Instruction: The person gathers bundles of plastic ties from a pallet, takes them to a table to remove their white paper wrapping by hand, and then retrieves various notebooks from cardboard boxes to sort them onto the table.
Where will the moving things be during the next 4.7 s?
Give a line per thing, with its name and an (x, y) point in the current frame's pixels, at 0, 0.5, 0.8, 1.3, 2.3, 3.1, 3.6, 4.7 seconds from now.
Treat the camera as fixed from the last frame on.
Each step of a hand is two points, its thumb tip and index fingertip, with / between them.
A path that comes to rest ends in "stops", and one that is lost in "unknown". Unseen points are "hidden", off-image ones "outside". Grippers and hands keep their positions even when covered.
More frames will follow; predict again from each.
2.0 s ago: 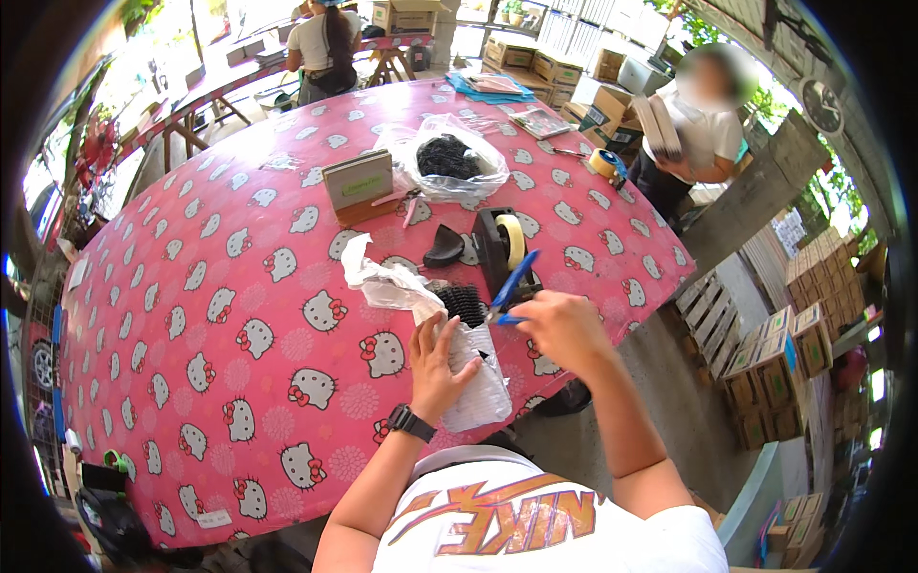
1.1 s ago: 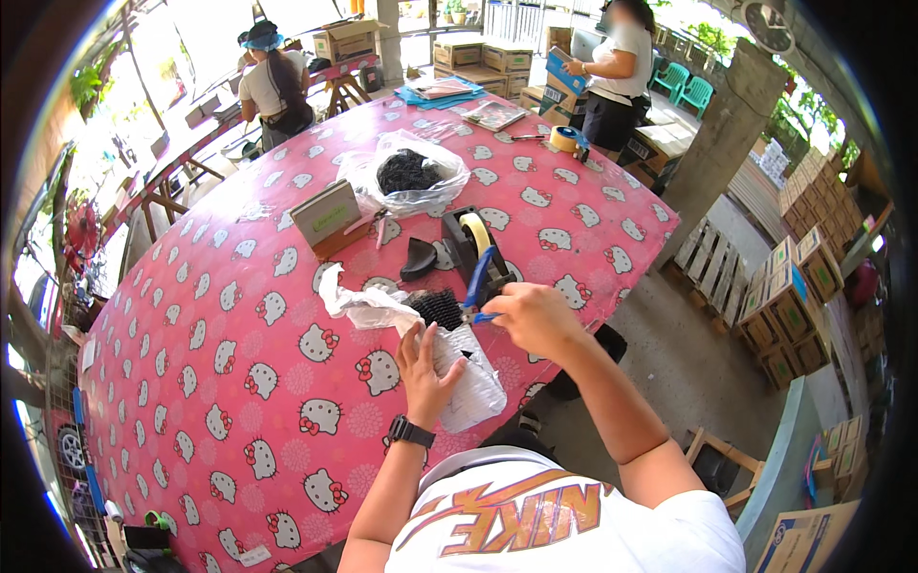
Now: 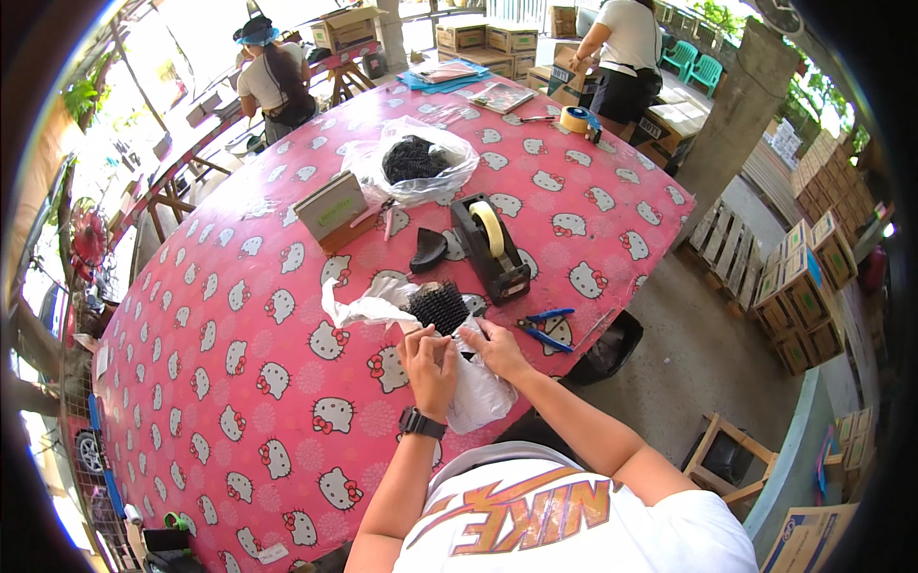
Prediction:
white paper wrapper: (468, 375) (456, 381) (433, 353) (445, 353) (385, 302) (417, 320) (413, 320) (419, 382)
bundle of black plastic spiral ties: (440, 312) (436, 333) (387, 364) (388, 367) (414, 407) (423, 406) (404, 418) (354, 338)
left hand: (454, 343)/(447, 339) (421, 357)/(412, 356) (386, 367)/(363, 354) (392, 386)/(379, 363) (433, 440)/(406, 394) (429, 446)/(387, 399) (410, 439)/(382, 407) (370, 374)/(377, 358)
right hand: (465, 329)/(470, 324) (474, 323)/(466, 334) (426, 356)/(418, 363) (453, 344)/(447, 348) (412, 340)/(405, 341) (418, 340)/(408, 339) (453, 397)/(411, 353) (418, 342)/(396, 319)

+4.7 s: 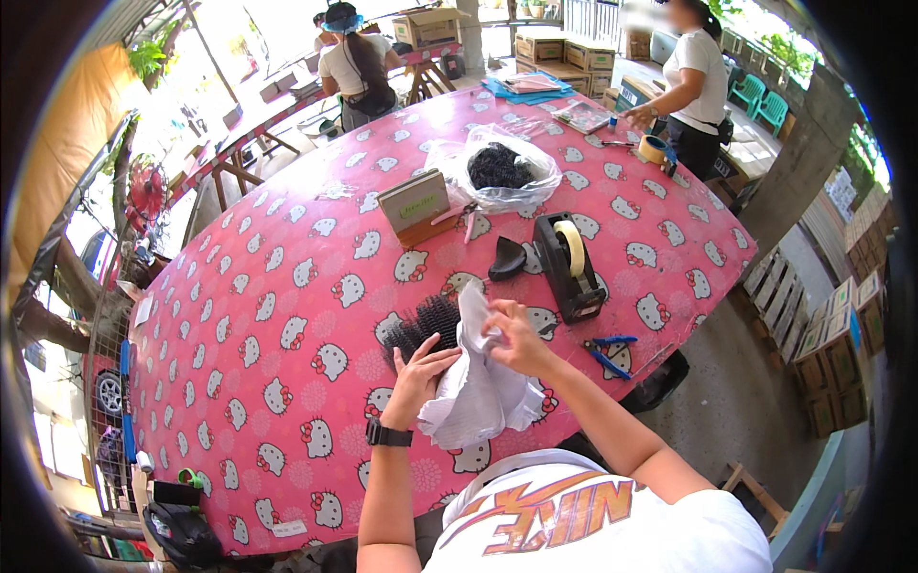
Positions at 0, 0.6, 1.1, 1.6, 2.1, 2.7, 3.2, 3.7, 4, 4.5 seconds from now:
white paper wrapper: (476, 384) (472, 409) (462, 422) (502, 449) (586, 402) (727, 361) (653, 371) stops
bundle of black plastic spiral ties: (426, 332) (436, 351) (442, 355) (464, 357) (476, 345) (475, 346) (475, 346) (475, 346) (475, 346) (475, 363)
left hand: (445, 369)/(455, 355) (451, 351)/(458, 334) (419, 366)/(379, 356) (475, 365)/(409, 367) (469, 361)/(423, 364) (482, 416)/(459, 410) (482, 414)/(465, 406) (464, 414)/(445, 409) (450, 412)/(436, 407) (446, 376)/(446, 373)
right hand: (497, 345)/(480, 321) (511, 406)/(510, 404) (518, 439)/(501, 416) (574, 479)/(556, 472) (678, 438)/(672, 419) (754, 362)/(752, 355) (711, 336)/(718, 332) (703, 375)/(695, 372) (616, 348)/(597, 333) (479, 348)/(494, 330)

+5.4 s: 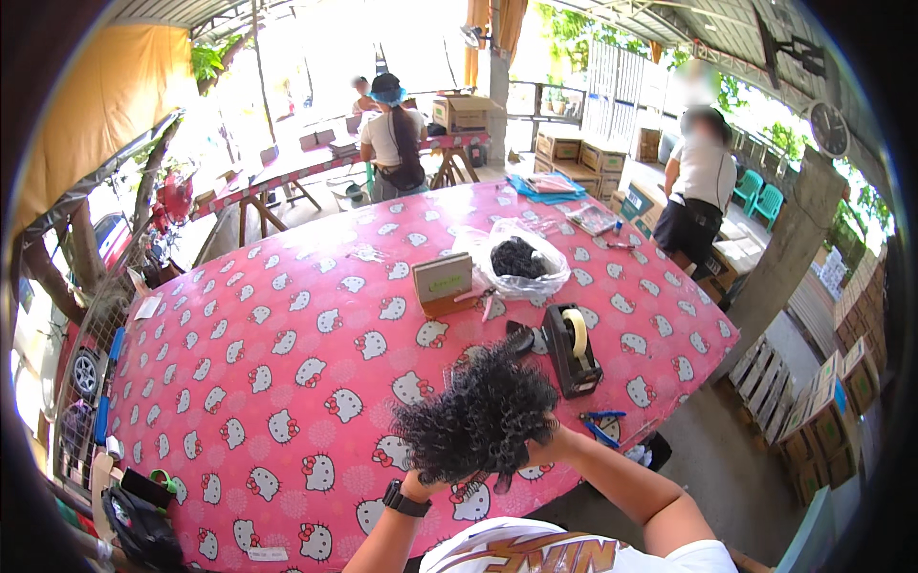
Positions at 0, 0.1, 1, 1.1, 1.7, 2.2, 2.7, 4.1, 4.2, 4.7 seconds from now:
blue-handled cutting pliers: (598, 424) (598, 424) (598, 424) (598, 424) (598, 424) (598, 424) (649, 410) (751, 358) stops
bundle of black plastic spiral ties: (476, 415) (478, 427) (473, 450) (484, 437) (487, 437) (546, 394) (568, 388) stops
left hand: (474, 463)/(472, 430) (448, 439)/(458, 415) (448, 436)/(445, 407) (451, 435)/(464, 410) (426, 472)/(406, 451) (532, 419)/(502, 400) (530, 442)/(517, 419) (674, 418)/(674, 404) (709, 428)/(713, 420) (709, 399)/(709, 397)
right hand: (495, 469)/(484, 418) (490, 472)/(471, 433) (502, 455)/(515, 394) (519, 436)/(513, 404) (586, 431)/(580, 425) (604, 375)/(625, 355) (658, 413)/(662, 406) (689, 512)/(688, 510) (679, 538)/(676, 540) (698, 565)/(696, 568)

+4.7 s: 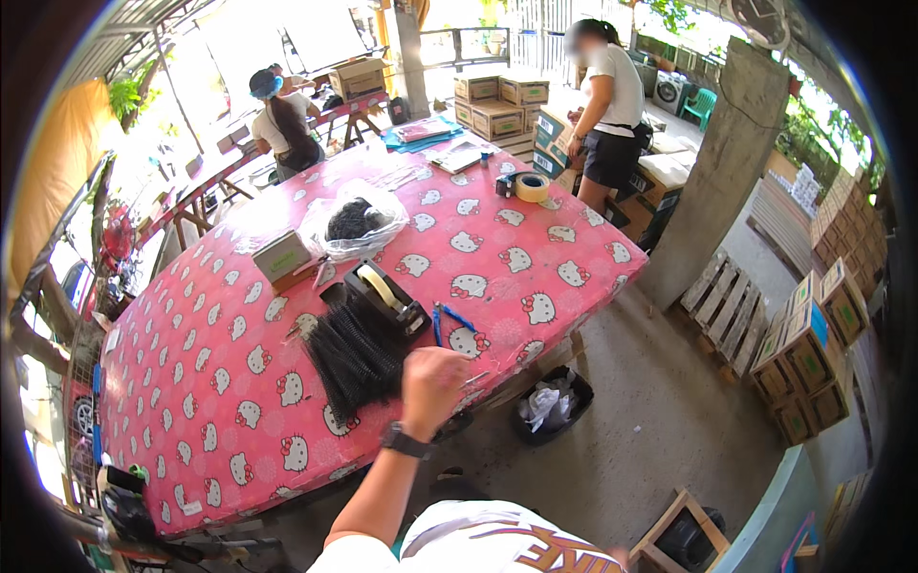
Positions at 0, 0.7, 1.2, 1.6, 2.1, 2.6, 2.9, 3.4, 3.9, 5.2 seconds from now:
blue-handled cutting pliers: (445, 319) (383, 276) (705, 388) (796, 421) (842, 367) (847, 384) (858, 339) (855, 311) (870, 352) hidden
blue plastic notebook covers: (821, 319) (821, 319) (821, 319) (821, 319) (821, 319) (821, 319) (821, 319) (821, 323) (839, 339) hidden
left hand: (465, 367)/(466, 365) (318, 285)/(311, 283) (370, 264)/(358, 255) (686, 305)/(686, 285) (787, 301)/(787, 293) (821, 318)/(818, 320) (814, 310)/(811, 312) (806, 308)/(802, 311) (839, 337)/(837, 339) (832, 494)/(827, 505)
right hand: (610, 541)/(607, 544) (456, 338)/(462, 326) (668, 422)/(661, 420) (745, 448)/(742, 448) (806, 402)/(803, 404) (827, 410)/(827, 412) (841, 365)/(840, 365) (827, 324)/(827, 324) (844, 373)/(843, 374) unknown

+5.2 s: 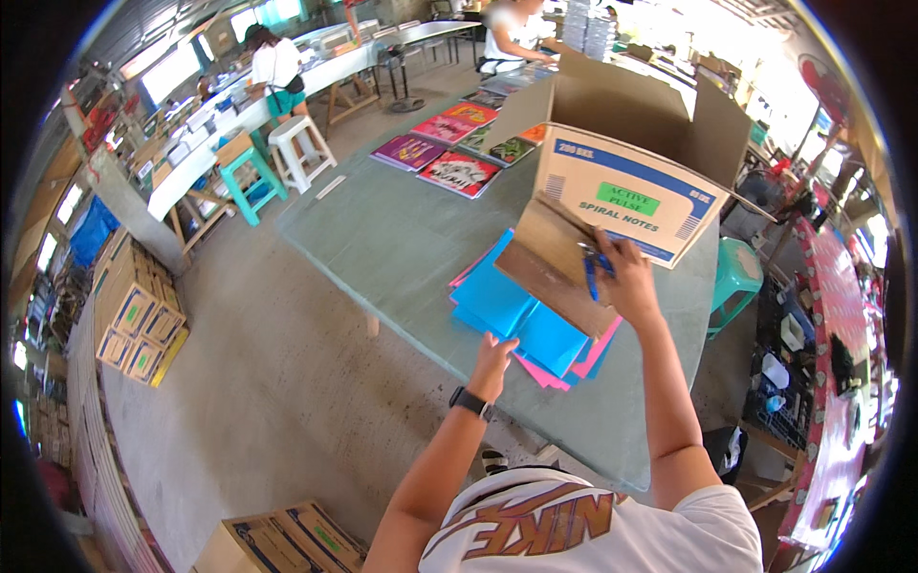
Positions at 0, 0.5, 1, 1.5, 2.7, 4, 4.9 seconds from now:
blue-handled cutting pliers: (594, 265) (452, 264) outside outside outside outside hidden
blue plastic notebook covers: (519, 309) (524, 280) stops
small stack of brown cardboard pieces: (559, 259) (539, 310) stops
left hand: (513, 349)/(504, 333) outside outside unknown
right hand: (605, 273)/(602, 232) (444, 301)/(439, 292) outside unknown

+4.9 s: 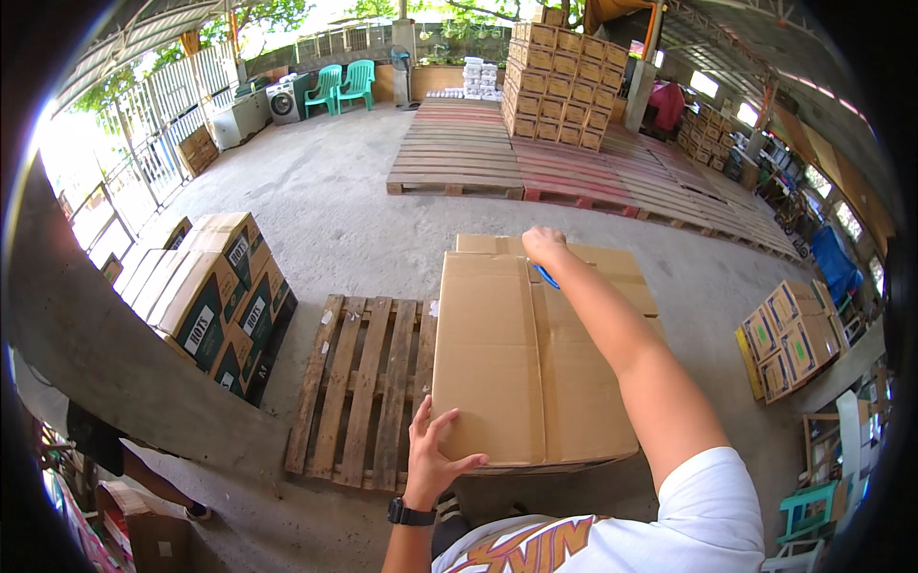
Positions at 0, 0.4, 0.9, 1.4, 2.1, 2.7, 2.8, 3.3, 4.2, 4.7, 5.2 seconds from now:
blue-handled cutting pliers: (545, 274) (556, 352) (564, 484) (564, 566) (538, 504) (543, 496) (544, 503) (556, 469) (622, 473) (643, 383) (617, 302)
Spiral Notes cardboard box: (534, 358) (532, 363) (528, 379) (547, 384) (529, 374) (538, 370) (528, 373) (535, 355) (534, 353) (509, 340) (538, 321)
left hand: (488, 461)/(457, 414) (491, 460)/(460, 416) (479, 446)/(462, 411) (536, 443)/(542, 438) (399, 403)/(396, 370) (535, 350)/(540, 357) (530, 344)/(533, 354) (562, 374)/(559, 365) (571, 372)/(575, 364) (574, 364)/(555, 330) (543, 371)/(534, 331)
right hand: (535, 252)/(533, 248) (526, 265)/(526, 264) (548, 445)/(547, 443) (567, 561)/(563, 548) (547, 500)/(554, 484) (547, 495)/(553, 482) (551, 499)/(557, 487) (566, 466)/(574, 455) (631, 461)/(631, 457) (653, 383)/(657, 373) (619, 300)/(620, 285)

